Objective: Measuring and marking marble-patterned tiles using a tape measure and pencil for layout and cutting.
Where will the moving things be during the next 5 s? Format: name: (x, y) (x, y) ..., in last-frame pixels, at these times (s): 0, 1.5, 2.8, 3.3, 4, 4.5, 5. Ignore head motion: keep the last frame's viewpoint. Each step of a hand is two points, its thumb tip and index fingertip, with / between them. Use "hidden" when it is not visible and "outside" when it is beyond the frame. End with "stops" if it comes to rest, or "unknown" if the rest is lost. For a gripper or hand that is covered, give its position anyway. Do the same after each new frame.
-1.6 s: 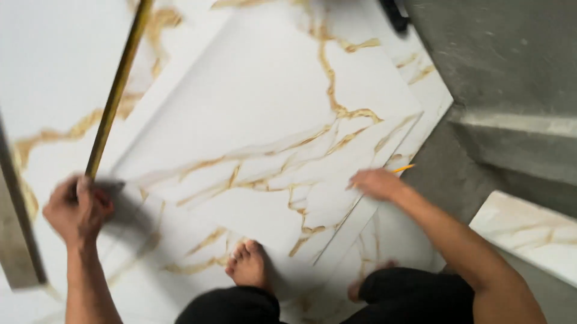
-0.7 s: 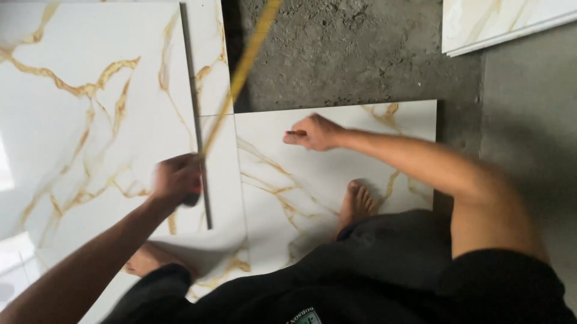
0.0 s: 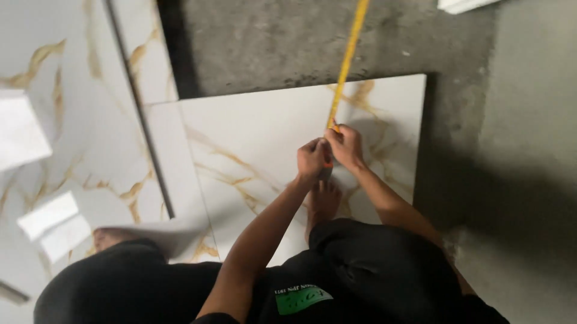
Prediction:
yellow tape measure with grey and orange case: (326, 163) (335, 160) (336, 162) (337, 162) (335, 162) (336, 161) (246, 156)
orange pencil: (336, 128) (336, 127) (336, 129) (338, 130) (340, 132) (340, 132) (300, 122)
left hand: (324, 138)/(329, 142) (328, 137)/(333, 136) (332, 138)/(333, 137) (331, 138)/(332, 136) (333, 138)/(333, 137) (333, 137)/(333, 136) (235, 134)/(239, 133)
right hand: (328, 129)/(332, 137) (329, 128)/(339, 137) (326, 131)/(339, 142) (328, 131)/(342, 141) (329, 132)/(343, 143) (329, 131)/(342, 141) (290, 124)/(305, 129)

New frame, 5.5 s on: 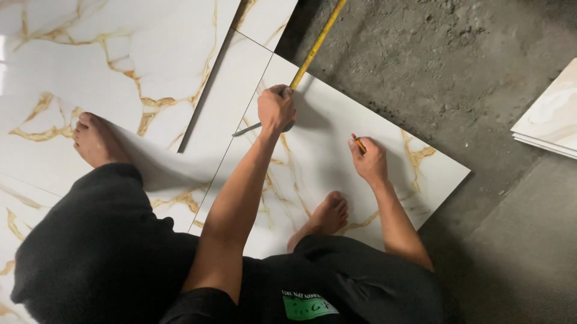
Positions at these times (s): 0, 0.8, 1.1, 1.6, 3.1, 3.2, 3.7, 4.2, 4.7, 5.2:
yellow tape measure with grey and orange case: (288, 119) (290, 119) (290, 121) (299, 118) (263, 116) (227, 96) (12, 73) (20, 125) outside outside
orange pencil: (360, 145) (348, 62) (345, 53) (343, 64) (341, 45) (327, 27) outside (126, 4) outside outside
left hand: (290, 91)/(294, 92) (284, 92)/(295, 96) (288, 91)/(295, 97) (295, 85)/(288, 96) (278, 81)/(274, 91) (249, 62)/(251, 69) (21, 24)/(29, 36) (9, 96)/(23, 105) outside outside
right hand: (352, 141)/(356, 146) (337, 20)/(339, 37) (334, 22)/(338, 29) (339, 30)/(344, 29) (325, 10)/(331, 16) outside/(320, 1) outside outside outside outside

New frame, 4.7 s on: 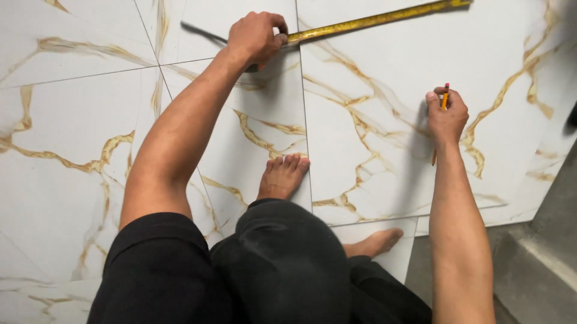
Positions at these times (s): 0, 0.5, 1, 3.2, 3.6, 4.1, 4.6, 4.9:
yellow tape measure with grey and orange case: (261, 58) (276, 41) (260, 57) (258, 48) (251, 40) (252, 49) (257, 47) (258, 57)
orange pencil: (441, 121) (485, 41) (485, 33) (484, 38) (492, 29) (500, 19) (509, 9) (504, 15)
left hand: (285, 37)/(284, 38) (284, 25)/(291, 23) (288, 23)/(288, 25) (282, 26)/(286, 28) (276, 13)/(278, 18) (282, 22)/(285, 28) (280, 29)/(271, 43) (272, 30)/(282, 37)
right hand: (434, 93)/(436, 92) outside outside (473, 22)/(491, 22) (473, 42)/(488, 44) unknown

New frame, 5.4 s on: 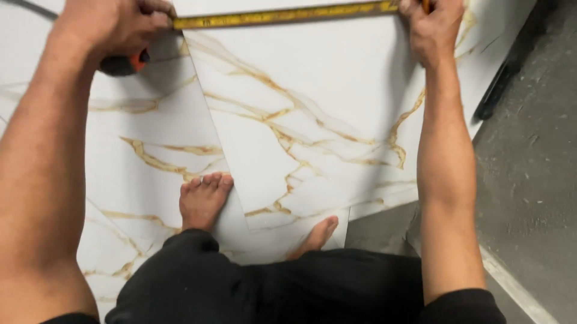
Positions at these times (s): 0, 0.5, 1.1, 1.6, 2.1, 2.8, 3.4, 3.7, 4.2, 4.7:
yellow tape measure with grey and orange case: (125, 62) (125, 57) (123, 60) (131, 57) (138, 59) (128, 55) stops
orange pencil: hidden hidden (472, 49) (384, 58) hidden hidden hidden hidden hidden hidden
left hand: (157, 24)/(158, 32) (161, 21)/(166, 23) (158, 18)/(167, 19) (162, 29)/(172, 10) (170, 19)/(175, 7) (162, 23)/(166, 8) (161, 19)/(165, 4) (161, 20)/(166, 6) (159, 19)/(164, 3) (157, 20)/(162, 4)

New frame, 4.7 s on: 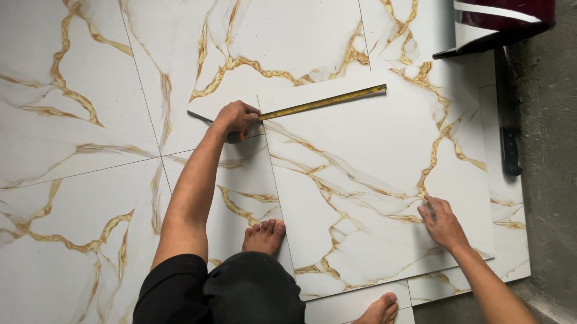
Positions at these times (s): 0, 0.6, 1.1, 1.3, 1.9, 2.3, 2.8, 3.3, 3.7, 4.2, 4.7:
right hand: (419, 205)/(425, 196) (416, 205)/(423, 195) (415, 205)/(422, 195) (414, 205)/(421, 195) (414, 205)/(421, 195) (414, 205)/(420, 194) (414, 205)/(420, 195) (413, 204)/(420, 194) (412, 203)/(420, 192) (402, 191)/(409, 179) (344, 94)/(350, 80)

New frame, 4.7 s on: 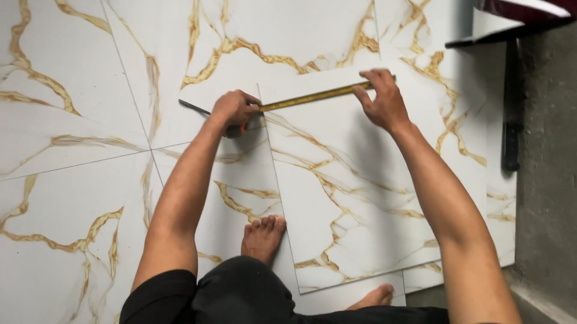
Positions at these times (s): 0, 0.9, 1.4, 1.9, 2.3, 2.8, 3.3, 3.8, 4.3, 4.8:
yellow tape measure with grey and orange case: (236, 130) (248, 136) (241, 134) (237, 130) (323, 212) outside outside outside stops
orange pencil: hidden hidden outside (365, 214) (410, 294) outside outside outside outside outside
left hand: (257, 107)/(260, 103) (263, 111)/(267, 112) (261, 111)/(265, 112) (256, 113)/(259, 107) (354, 202)/(352, 195) outside outside outside outside outside
right hand: (354, 88)/(361, 73) outside outside (399, 198)/(392, 199) (402, 289)/(399, 282) outside outside outside outside outside

